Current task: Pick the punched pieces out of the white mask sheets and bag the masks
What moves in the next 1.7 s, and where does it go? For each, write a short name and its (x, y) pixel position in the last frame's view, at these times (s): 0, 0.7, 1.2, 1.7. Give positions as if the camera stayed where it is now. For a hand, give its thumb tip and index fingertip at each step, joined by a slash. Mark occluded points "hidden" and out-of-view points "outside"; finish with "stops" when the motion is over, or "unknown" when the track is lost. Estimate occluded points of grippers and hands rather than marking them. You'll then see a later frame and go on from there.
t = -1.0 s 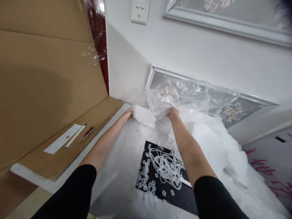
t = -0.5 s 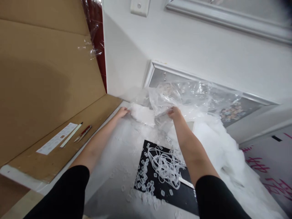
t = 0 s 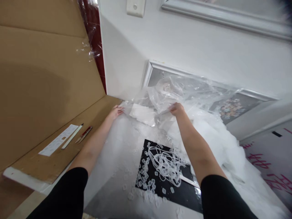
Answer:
large clear plastic bag: (167, 100) (164, 99) (158, 95) (176, 111)
left hand: (123, 107)/(121, 107) (115, 109)/(115, 108) (113, 96)/(113, 93) (170, 136)/(183, 127)
right hand: (175, 102)/(174, 102) (177, 97)/(176, 98) (158, 90)/(162, 87) unknown

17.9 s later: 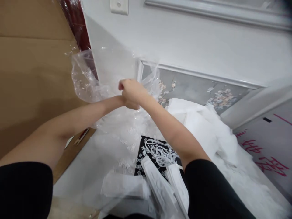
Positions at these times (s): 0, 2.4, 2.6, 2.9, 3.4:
large clear plastic bag: (114, 88) hidden hidden hidden (106, 131)
stack of white masks: (125, 186) (115, 189) (114, 188) (122, 179) (115, 180)

